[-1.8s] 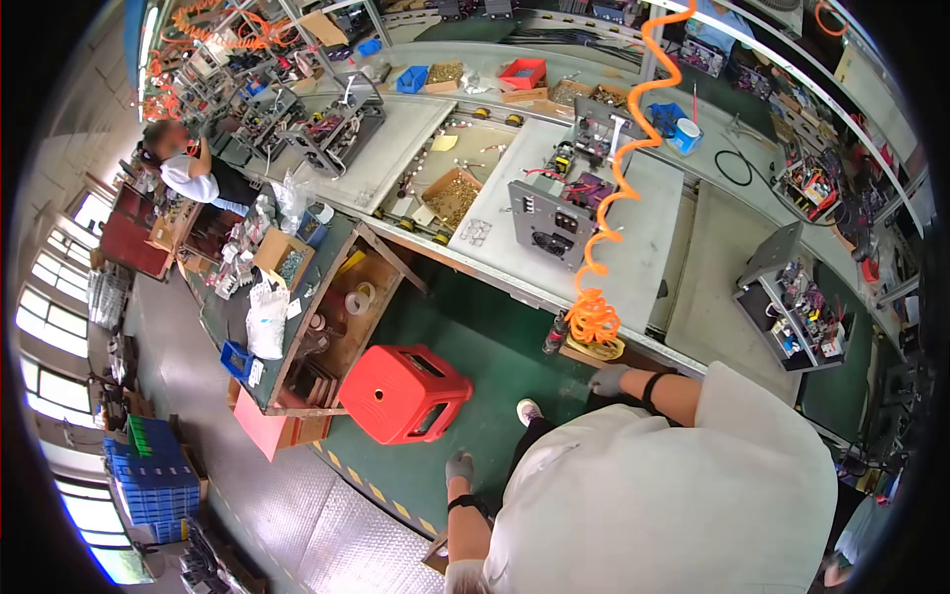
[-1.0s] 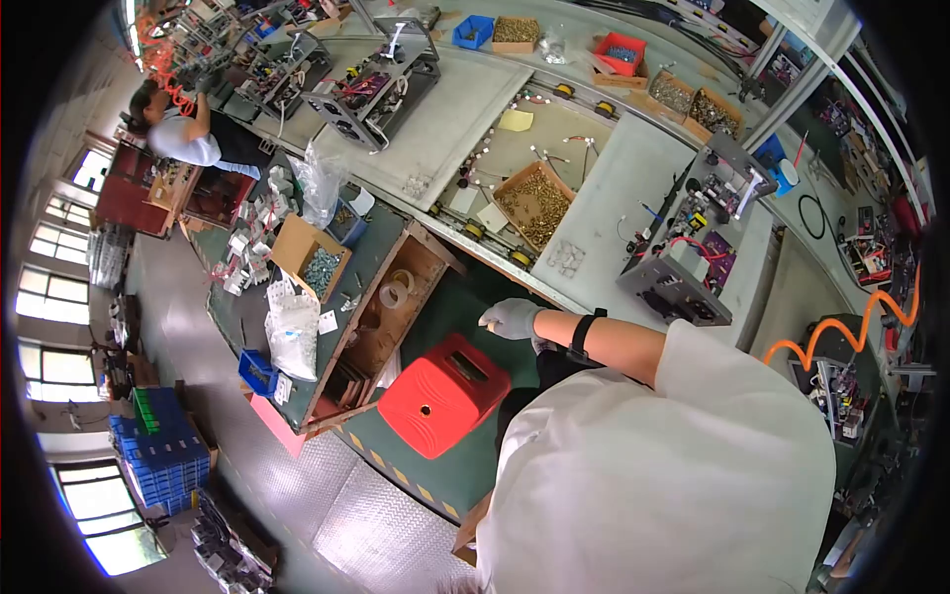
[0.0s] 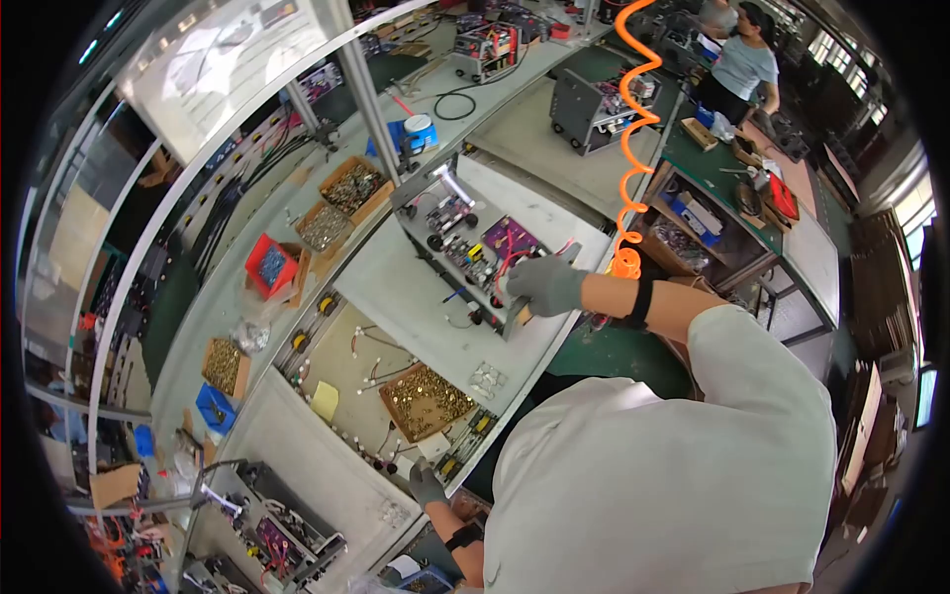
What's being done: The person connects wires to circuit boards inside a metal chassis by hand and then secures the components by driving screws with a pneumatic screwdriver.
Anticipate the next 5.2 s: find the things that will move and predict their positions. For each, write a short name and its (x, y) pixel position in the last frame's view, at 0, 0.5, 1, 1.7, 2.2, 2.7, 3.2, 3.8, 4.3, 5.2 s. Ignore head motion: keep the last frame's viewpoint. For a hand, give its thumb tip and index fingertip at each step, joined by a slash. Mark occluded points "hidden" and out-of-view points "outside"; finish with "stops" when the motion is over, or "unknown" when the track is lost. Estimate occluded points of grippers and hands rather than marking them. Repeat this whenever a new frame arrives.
open metal chassis with circuit boards: (478, 249) (457, 266) (459, 278) stops
left hand: (423, 461)/(422, 462) (477, 331)/(465, 307) (488, 322)/(472, 297) (468, 322)/(459, 298) (431, 248)/(422, 227) (432, 245)/(422, 227) (433, 251)/(427, 230) (432, 245)/(427, 227) (418, 288)/(396, 271) (458, 310)/(434, 292)
right hand: (530, 312)/(518, 298) (509, 350)/(495, 348) (460, 236)/(459, 230) (449, 230)/(447, 226) (441, 228)/(439, 222) (441, 225)/(439, 219) (431, 219)/(444, 227) (430, 225)/(436, 227) (443, 250)/(461, 240) (522, 287)/(540, 309)

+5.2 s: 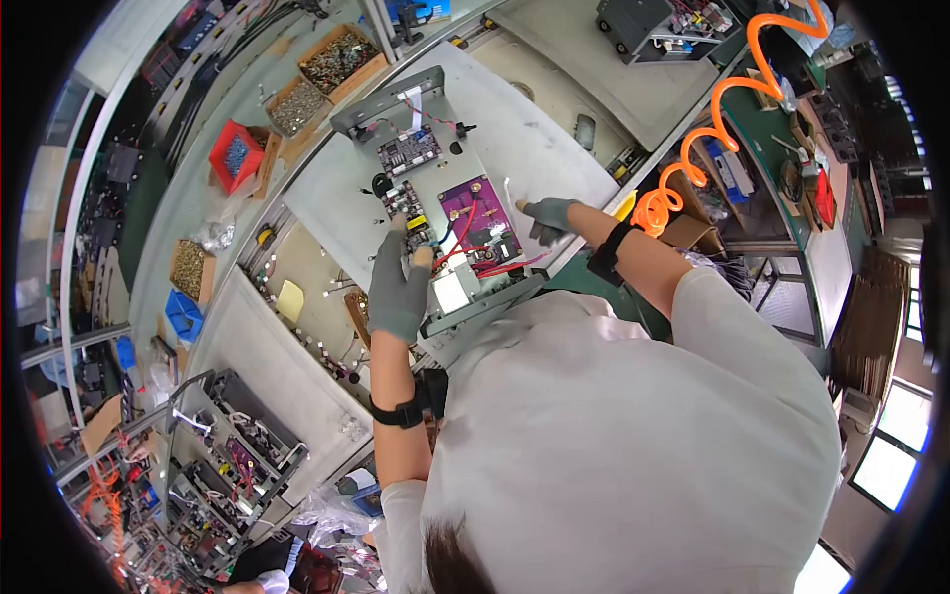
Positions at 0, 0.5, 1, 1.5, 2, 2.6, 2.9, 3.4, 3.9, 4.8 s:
open metal chassis with circuit boards: (438, 208) (458, 180) (453, 186) (444, 188) (443, 187) (434, 191) (432, 192) (435, 196) (431, 200) (401, 224)
white sleeved cable: (512, 215) (551, 211) (529, 284) (531, 284) (549, 270) (544, 267) (539, 271) (542, 274) hidden hidden
left hand: (425, 253)/(400, 222) (486, 274)/(479, 241) (490, 266)/(472, 240) (490, 263)/(469, 241) (488, 266)/(470, 233) (489, 271)/(467, 226) (494, 272)/(475, 229) (519, 292)/(520, 260) (501, 315)/(489, 294) (483, 335)/(465, 319)
right hand: (517, 209)/(533, 237) (566, 133)/(559, 150) (527, 266)/(520, 265) (513, 275)/(509, 279) (525, 275)/(519, 276) (514, 271)/(511, 275) (512, 273)/(511, 278) (513, 271)/(510, 274) (527, 272)/(510, 273) (486, 296)/(467, 301)

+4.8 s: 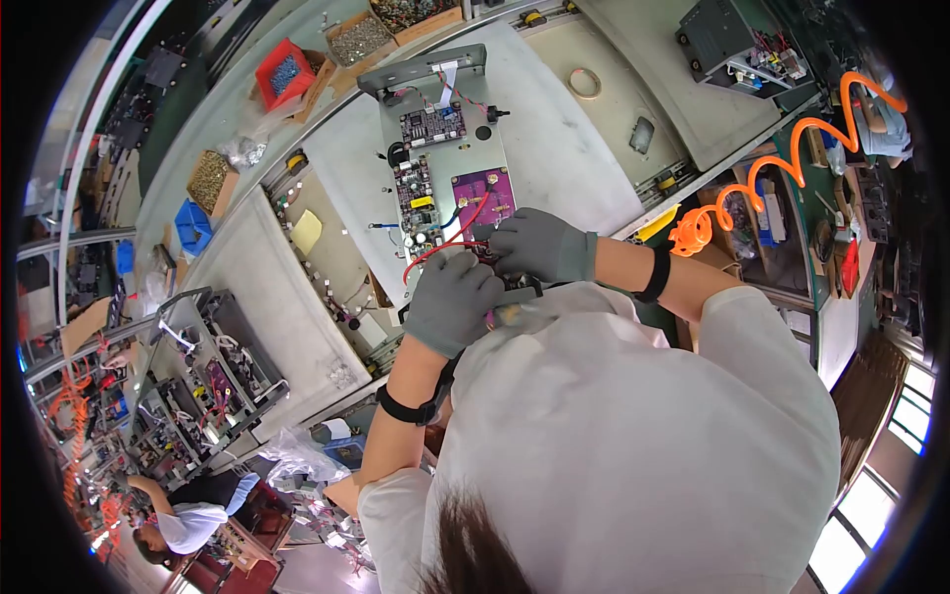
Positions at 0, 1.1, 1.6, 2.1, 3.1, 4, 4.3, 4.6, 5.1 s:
open metal chassis with circuit boards: (450, 178) (450, 178) (450, 178) (444, 172) (448, 168) (511, 133) (546, 119) (550, 116) (558, 115)
white sleeved cable: hidden hidden hidden (521, 195) (520, 205) (595, 138) stops
left hand: (504, 310)/(491, 289) (465, 231)/(473, 229) (452, 241)/(444, 225) (474, 253)/(459, 237) (480, 254)/(459, 234) (529, 243)/(534, 214) (457, 210)/(456, 200) (437, 234)/(432, 228) (530, 183)/(528, 165)
right hand: (514, 271)/(494, 272) (491, 224)/(480, 211) (469, 228)/(464, 220) (453, 172)/(456, 166) (448, 180)/(458, 170) (538, 255)/(535, 237) (575, 198)/(587, 197) (576, 186)/(586, 191) (577, 184)/(586, 189)

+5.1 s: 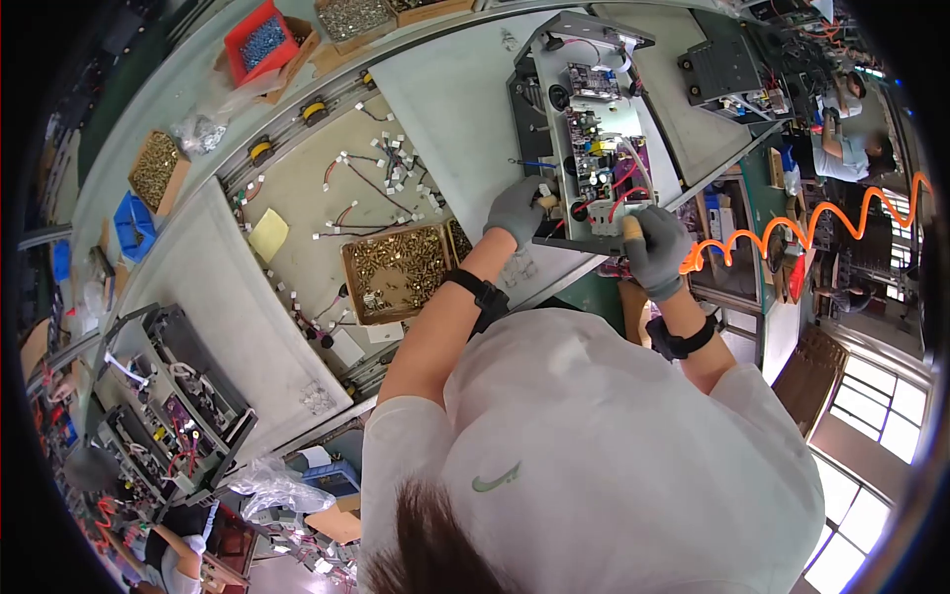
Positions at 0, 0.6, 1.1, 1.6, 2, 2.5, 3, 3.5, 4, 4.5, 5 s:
left hand: (549, 200)/(545, 180) (523, 185)/(527, 186) (528, 209)/(531, 195) (517, 198)/(518, 178) (520, 195)/(532, 181) (519, 200)/(529, 190) (522, 204)/(525, 189) (537, 195)/(532, 197) (533, 217)/(532, 198) (524, 188)/(520, 179) (532, 222)/(535, 203)
right hand: (632, 221)/(636, 225) (627, 230)/(635, 233) (623, 240)/(632, 236) (504, 219)/(523, 209) (509, 210)/(505, 209) (540, 202)/(531, 208) (512, 228)/(506, 237) (512, 240)/(507, 245) (508, 242)/(506, 246) (518, 264)/(515, 246) (615, 209)/(606, 183)

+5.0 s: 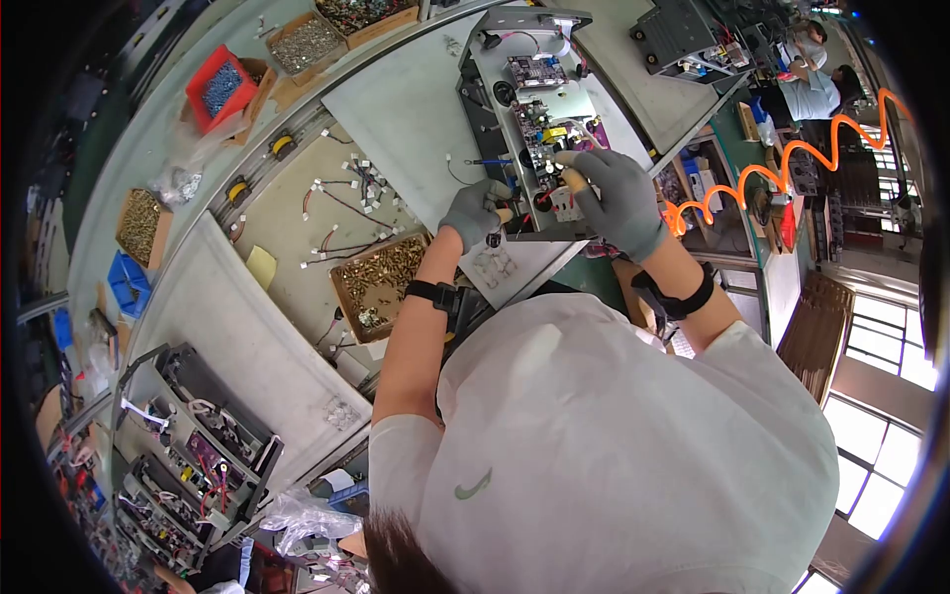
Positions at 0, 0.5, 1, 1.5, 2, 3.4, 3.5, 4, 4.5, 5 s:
red and black wire with connector: hidden hidden (487, 207) (460, 206) (476, 229) (476, 232) (481, 228) (460, 235) (456, 223) (451, 190)
left hand: (506, 215)/(507, 197) (491, 202)/(483, 189) (489, 212)/(491, 213) (431, 219)/(431, 218) (453, 249)/(465, 256) (460, 244)/(466, 254) (468, 248)/(474, 258) (440, 257)/(433, 234) (432, 237)/(432, 218) (408, 183)/(413, 184)
right hand: (577, 186)/(564, 163) (583, 180)/(565, 163) (568, 177)/(562, 167) (572, 180)/(566, 170) (542, 262)/(528, 244) (487, 228)/(481, 222) (479, 219)/(470, 220) (470, 242)/(466, 239) (465, 274)/(468, 274) (503, 286)/(489, 270)

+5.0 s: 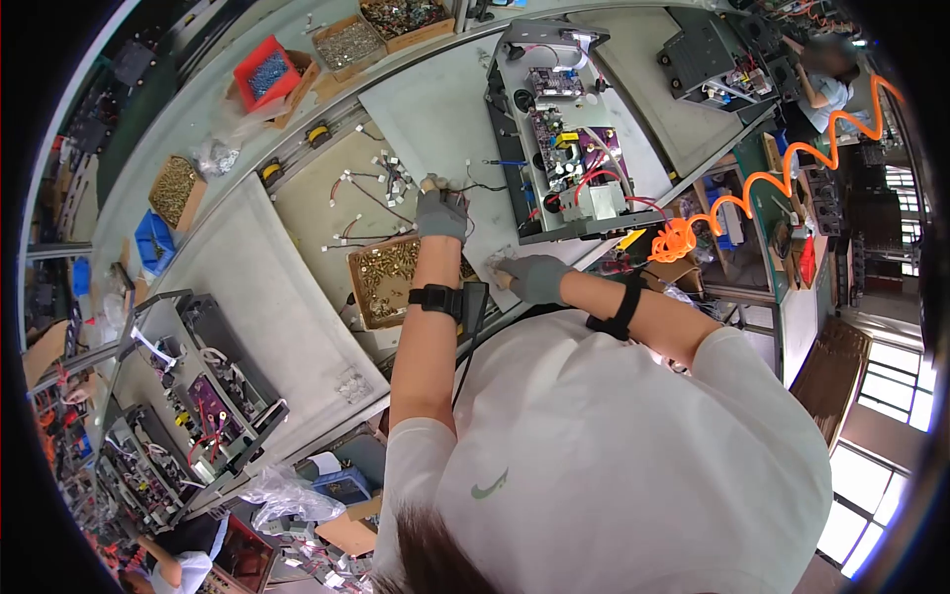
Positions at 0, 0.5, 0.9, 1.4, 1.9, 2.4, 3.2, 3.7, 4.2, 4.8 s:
red and black wire with connector: (469, 187) (482, 174) (496, 198) (497, 198) (498, 197) (507, 169) hidden hidden hidden (527, 74)
left hand: (429, 177)/(434, 178) (459, 135)/(452, 133) (494, 171)/(481, 180) (492, 143)/(471, 137) (479, 171)/(467, 183) (513, 156)/(513, 148) (519, 116)/(522, 109) (527, 116)/(522, 103) (526, 120)/(524, 106) (487, 124)/(499, 112)
right hand: (509, 282)/(498, 267) (610, 179)/(596, 164) (588, 181)/(578, 165) (593, 182)/(582, 166) (591, 184)/(581, 166) (594, 188)/(582, 166) (594, 186)/(583, 168) (591, 67)/(581, 60) (542, 93)/(534, 91) (549, 61)/(537, 53)

